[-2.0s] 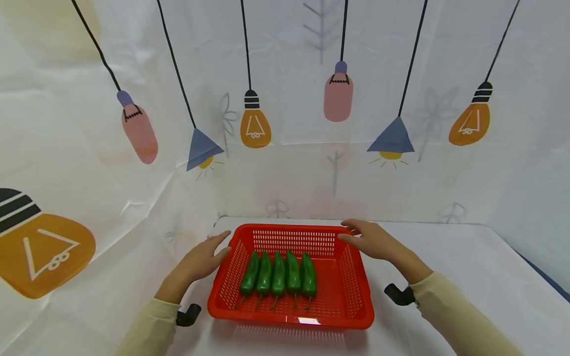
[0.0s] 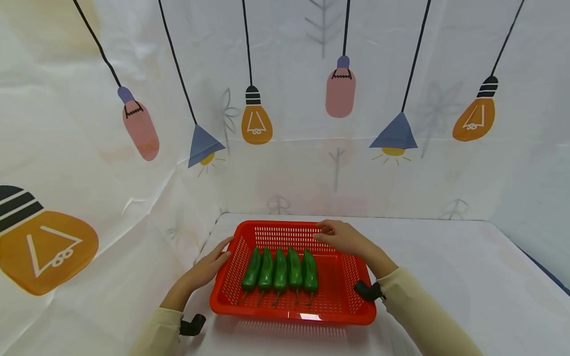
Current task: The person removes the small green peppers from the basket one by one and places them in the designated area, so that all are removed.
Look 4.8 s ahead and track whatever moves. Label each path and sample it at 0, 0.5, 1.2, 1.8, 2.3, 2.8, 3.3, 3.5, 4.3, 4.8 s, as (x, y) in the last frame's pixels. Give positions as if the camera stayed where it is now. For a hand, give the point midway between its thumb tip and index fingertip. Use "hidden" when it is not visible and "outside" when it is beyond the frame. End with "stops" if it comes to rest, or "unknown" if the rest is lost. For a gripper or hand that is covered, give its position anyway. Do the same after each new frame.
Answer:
right hand: (316, 235) (310, 238) (311, 242) (311, 245) (312, 250) (312, 257) (312, 263) (312, 263) (309, 260) (310, 254)

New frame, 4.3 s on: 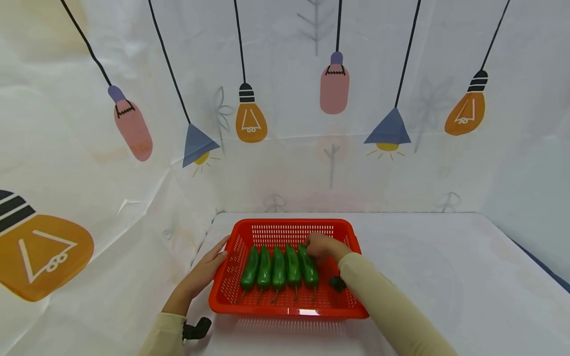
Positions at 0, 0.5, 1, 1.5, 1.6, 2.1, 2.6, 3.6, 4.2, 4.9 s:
small green pepper: (308, 267) (308, 261) (312, 256) (316, 254) (317, 252) (323, 247) (336, 244) (361, 247) (374, 255) (383, 269)
right hand: (307, 257) (308, 251) (310, 246) (314, 243) (316, 241) (323, 235) (336, 232) (359, 233) (375, 241) (386, 256)

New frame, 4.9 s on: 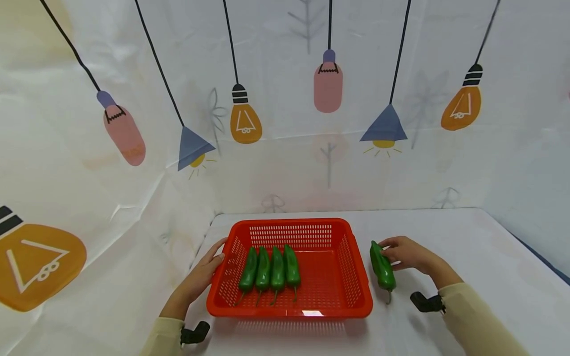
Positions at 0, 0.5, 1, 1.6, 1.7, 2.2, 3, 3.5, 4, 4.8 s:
right hand: (385, 254) (385, 261) (385, 265) (386, 253) (385, 250) (370, 240) (350, 227) (344, 223) (336, 221) (318, 231)

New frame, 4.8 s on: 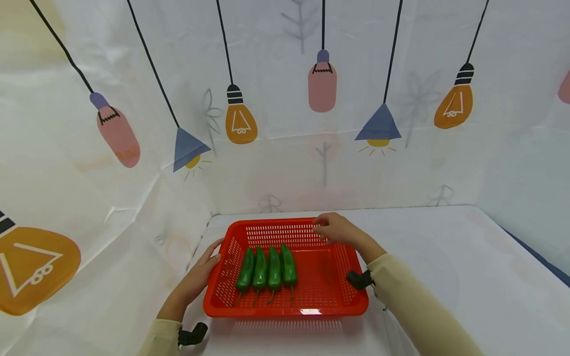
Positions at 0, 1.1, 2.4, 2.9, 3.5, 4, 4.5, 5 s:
right hand: (314, 230) (300, 245) (291, 252) (290, 255) (289, 260) (289, 261) (293, 259) (291, 251)

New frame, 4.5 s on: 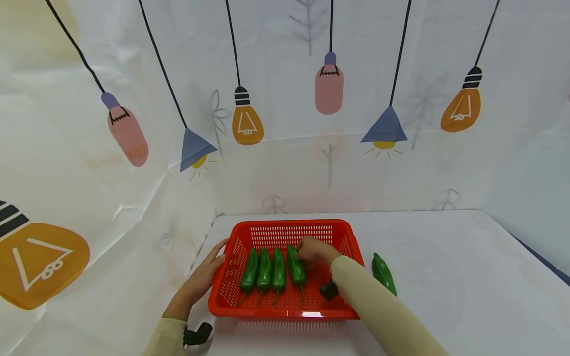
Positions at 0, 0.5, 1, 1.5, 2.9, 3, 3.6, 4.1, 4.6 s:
small green pepper: (297, 267) (296, 260) (294, 257) (301, 253) (324, 248) (326, 248) (334, 248) (342, 249) (352, 245)
right hand: (297, 260) (296, 252) (294, 249) (301, 245) (325, 238) (326, 238) (335, 238) (343, 239) (354, 235)

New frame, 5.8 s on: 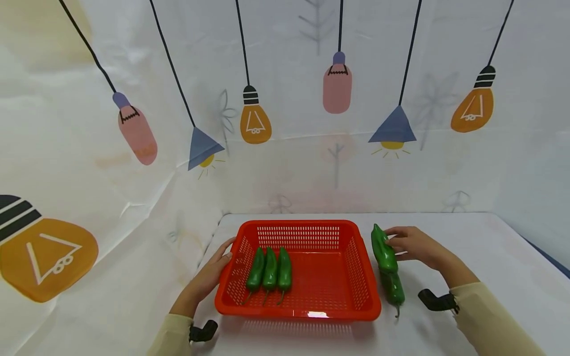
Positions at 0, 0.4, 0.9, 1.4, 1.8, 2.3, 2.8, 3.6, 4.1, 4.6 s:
small green pepper: (384, 251) (390, 257) (396, 264) (401, 269) (403, 270) (407, 274) (407, 278) stops
right hand: (389, 242) (394, 248) (402, 254) (407, 260) (408, 261) (414, 265) (413, 271) (417, 265) (415, 257) (404, 249)

